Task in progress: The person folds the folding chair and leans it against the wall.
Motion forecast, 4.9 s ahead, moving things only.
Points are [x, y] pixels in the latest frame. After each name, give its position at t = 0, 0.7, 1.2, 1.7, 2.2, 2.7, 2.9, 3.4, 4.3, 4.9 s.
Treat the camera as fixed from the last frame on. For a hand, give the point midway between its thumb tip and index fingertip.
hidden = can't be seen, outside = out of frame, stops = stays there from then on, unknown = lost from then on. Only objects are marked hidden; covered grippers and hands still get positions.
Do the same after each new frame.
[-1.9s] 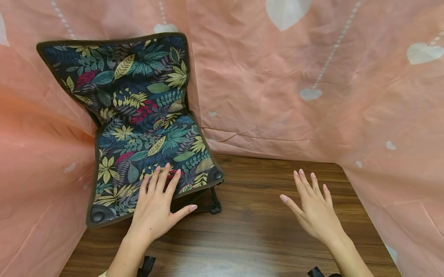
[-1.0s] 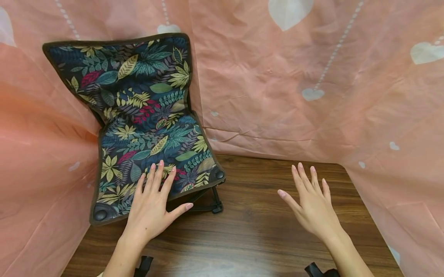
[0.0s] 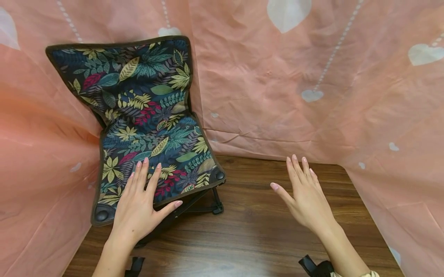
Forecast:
left hand: [173, 184] [156, 184] [148, 186] [141, 188] [135, 190] [129, 193] [127, 194] [126, 199] [121, 199] [118, 200]

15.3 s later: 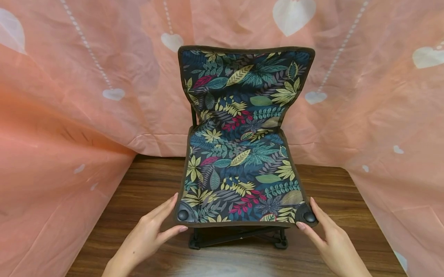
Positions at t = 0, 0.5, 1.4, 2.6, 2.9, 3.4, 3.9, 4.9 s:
left hand: [186, 211] [186, 210] [186, 210] [188, 210] [190, 206] [192, 205] [194, 202] [200, 190]
right hand: [308, 209] [306, 210] [306, 210] [306, 211] [306, 205] [305, 203] [303, 199] [298, 193]

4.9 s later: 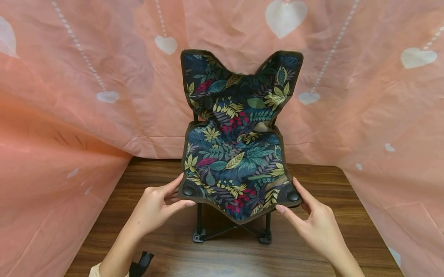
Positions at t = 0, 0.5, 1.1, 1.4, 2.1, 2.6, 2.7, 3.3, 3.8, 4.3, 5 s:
leaf-print folding chair: [235, 138] [240, 136] [239, 134] [237, 135] [234, 135] [228, 133] [227, 134] [225, 133] [225, 131] stops
left hand: [192, 188] [198, 180] [202, 172] [205, 168] [207, 160] [207, 153] [208, 152] [210, 148] [213, 144] [216, 142] [219, 142]
right hand: [289, 191] [289, 183] [281, 172] [278, 168] [271, 161] [257, 155] [256, 154] [251, 149] [247, 144] stops

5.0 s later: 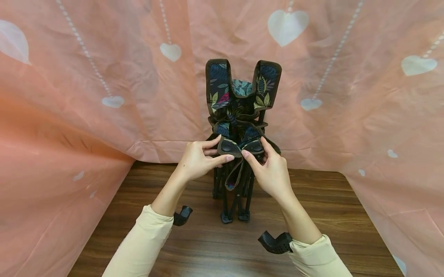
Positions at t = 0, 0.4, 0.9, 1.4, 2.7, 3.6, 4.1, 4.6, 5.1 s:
left hand: [231, 145] [232, 145] [232, 145] [232, 145] [231, 145] [229, 149] [223, 155] [219, 168] [219, 183]
right hand: [257, 143] [257, 142] [257, 142] [260, 141] [260, 141] [261, 142] [261, 151] [265, 172] [260, 189]

